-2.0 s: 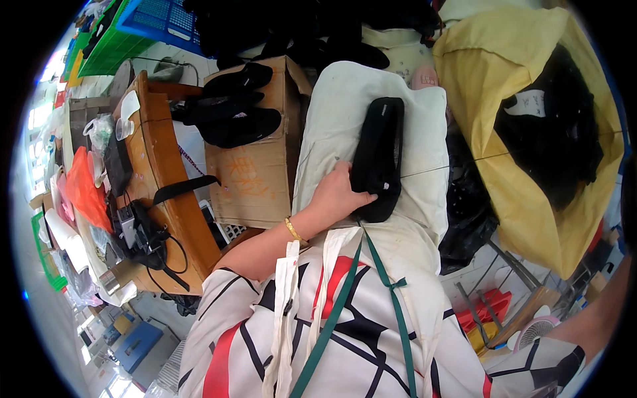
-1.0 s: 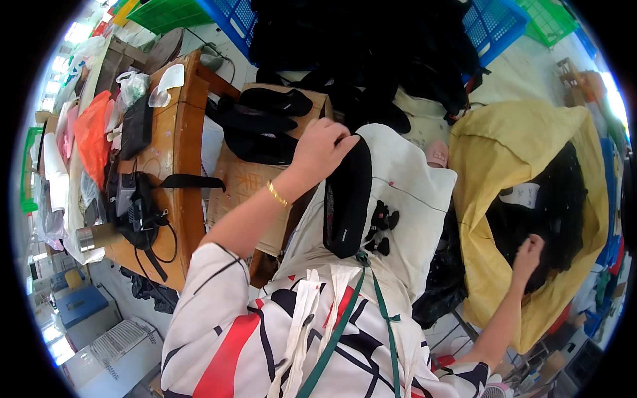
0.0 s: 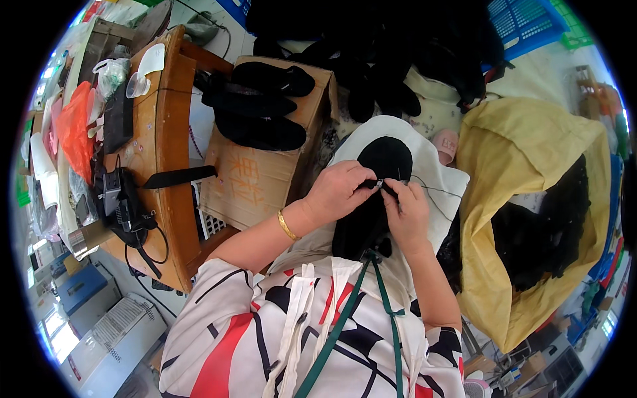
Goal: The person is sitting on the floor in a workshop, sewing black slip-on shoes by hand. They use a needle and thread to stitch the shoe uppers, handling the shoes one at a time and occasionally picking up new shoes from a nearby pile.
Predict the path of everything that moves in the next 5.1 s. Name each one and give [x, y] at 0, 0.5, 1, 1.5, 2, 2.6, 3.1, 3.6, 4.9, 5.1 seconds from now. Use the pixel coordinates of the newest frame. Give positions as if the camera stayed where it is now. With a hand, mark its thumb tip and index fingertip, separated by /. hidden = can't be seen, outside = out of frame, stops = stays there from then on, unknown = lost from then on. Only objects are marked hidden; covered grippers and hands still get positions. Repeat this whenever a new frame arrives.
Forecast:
needle with black thread: [399, 174] [395, 176] [399, 210] [403, 183] [357, 236] [430, 292] [405, 212] [375, 182] [377, 179] [377, 177]
left hand: [371, 190]/[371, 179] [374, 187]/[371, 179] [372, 189]/[383, 177] [374, 180]/[382, 166] [371, 189]/[384, 177] [390, 195]/[382, 174] [381, 175]/[369, 164] [374, 172]/[366, 171] stops
right hand: [387, 194]/[390, 182] [383, 192]/[389, 184] [397, 215]/[406, 219] [414, 192]/[403, 201] [359, 241]/[362, 247] [438, 293]/[438, 293] [411, 220]/[407, 216] [378, 199]/[377, 194] [381, 188]/[382, 187] [380, 186]/[382, 185]

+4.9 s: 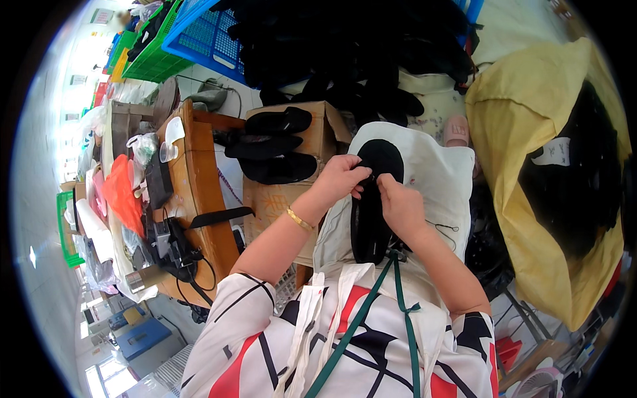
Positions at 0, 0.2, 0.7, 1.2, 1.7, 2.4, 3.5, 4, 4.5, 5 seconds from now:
black slip-on shoe: [372, 202] [371, 201] [372, 202] [371, 202] [373, 203] [378, 203] [374, 204] [375, 222] [376, 245] [383, 250]
needle with black thread: [376, 179] [375, 178] [375, 178] [375, 177] [368, 167] [592, 272] [387, 162] [404, 220] [425, 219] [488, 210]
left hand: [370, 170]/[368, 176] [370, 170]/[369, 175] [370, 170]/[369, 175] [369, 169]/[368, 173] [373, 171]/[370, 175] [378, 171]/[369, 176] [371, 183]/[374, 168] [383, 197]/[395, 188] [395, 215]/[394, 209] [393, 237]/[387, 237]
right hand: [382, 186]/[383, 185] [381, 185]/[383, 184] [385, 186]/[383, 182] [381, 183]/[382, 179] [376, 167]/[381, 168] [592, 243]/[595, 238] [402, 160]/[391, 173] [418, 216]/[409, 229] [428, 226]/[432, 219] [483, 222]/[486, 210]

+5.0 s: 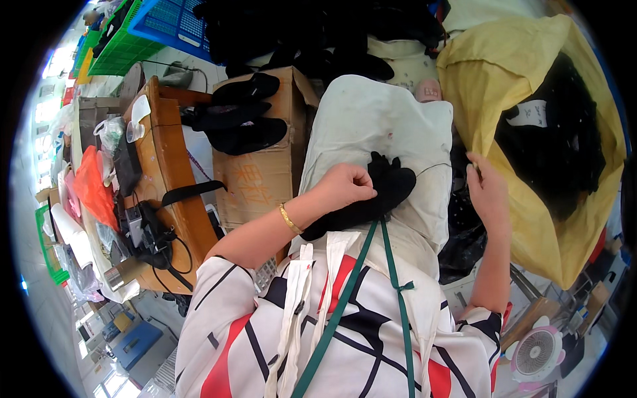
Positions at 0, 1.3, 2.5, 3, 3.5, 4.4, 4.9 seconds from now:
needle with black thread: [470, 158] [542, 162] hidden [394, 185] [374, 181] [564, 189] [619, 182]
left hand: [373, 192]/[366, 193] [368, 183]/[360, 184] [374, 176]/[368, 169] [378, 180]/[378, 186] [368, 179]/[367, 183] [372, 185]/[369, 184] [378, 184]/[372, 186]
right hand: [466, 170]/[468, 159] [555, 166]/[554, 169] [489, 182]/[490, 172] [397, 188]/[395, 179] [382, 180]/[383, 179] [576, 190]/[573, 190] [625, 182]/[621, 180]

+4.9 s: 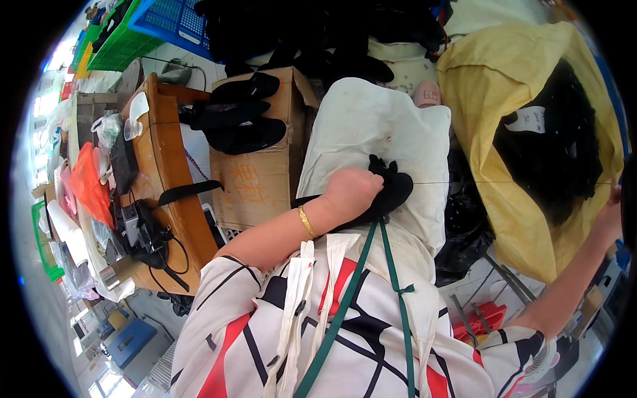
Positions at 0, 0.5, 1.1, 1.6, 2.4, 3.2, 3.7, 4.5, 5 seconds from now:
black slip-on shoe: [368, 207] [366, 206] [356, 204] [359, 202] [351, 209] [355, 212] [364, 206] [408, 174] hidden
thread snips on green ribbon: hidden hidden [375, 222] [390, 223] [383, 183] [396, 218] stops
needle with black thread: [616, 191] [549, 185] [396, 182] hidden hidden hidden [440, 186] [454, 182] [462, 180]
left hand: [377, 188]/[371, 189] [376, 181]/[372, 180] [371, 172]/[368, 175] [372, 171]/[369, 174] [374, 173]/[369, 176] [381, 187]/[378, 187] [377, 214]/[368, 205] [380, 179]/[379, 177] [382, 176]/[388, 168]

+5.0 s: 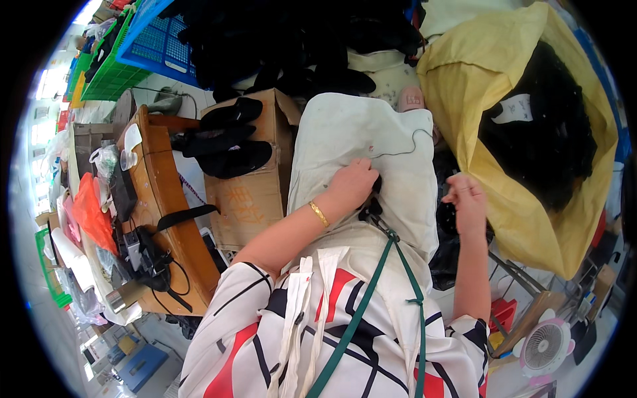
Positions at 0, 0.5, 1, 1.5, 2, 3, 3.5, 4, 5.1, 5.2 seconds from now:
small black bow: [375, 184] [350, 194] [344, 176] [286, 160] [344, 194] [354, 196] [355, 213] [355, 217] [356, 220] [353, 215]
needle with black thread: [447, 180] [366, 179] [387, 167] [585, 205] [379, 189] [374, 192] [362, 209] [360, 212] [358, 214] [359, 205]
left hand: [368, 187]/[372, 177] [360, 186]/[369, 192] [339, 170]/[347, 174] [284, 148]/[289, 149] [345, 201]/[351, 188] [354, 204]/[356, 196] [346, 213]/[352, 204] [345, 217]/[351, 207] [352, 226]/[352, 215] [353, 222]/[350, 208]
right hand: [460, 176]/[450, 181] [370, 184]/[371, 176] [400, 165]/[393, 164] [585, 199]/[583, 196] [389, 191]/[383, 186] [374, 198]/[376, 193] [378, 212]/[370, 206] [379, 217]/[367, 211] [369, 218]/[363, 213] [374, 212]/[368, 205]

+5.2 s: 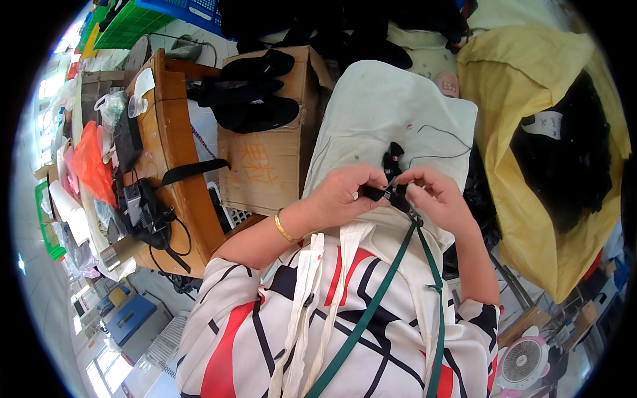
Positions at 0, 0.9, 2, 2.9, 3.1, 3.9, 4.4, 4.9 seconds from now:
thread snips on green ribbon: [414, 216] [407, 205] [410, 195] hidden hidden [392, 189] stops
small black bow: [385, 195] [378, 185] [391, 183] [387, 181] [385, 186] [349, 149] [382, 162] [406, 160]
left hand: [384, 203]/[384, 188] [376, 192]/[376, 167] [373, 189]/[386, 168] [376, 187]/[386, 163] [385, 195]/[392, 172] [344, 156]/[348, 149] [375, 164]/[378, 158] [285, 63]/[277, 61]
right hand: [407, 196]/[401, 187] [406, 205]/[416, 202] [402, 192]/[404, 196] [413, 189]/[422, 181] [397, 198]/[399, 188] [585, 240]/[586, 236] [402, 173]/[404, 160] [408, 168]/[412, 165]

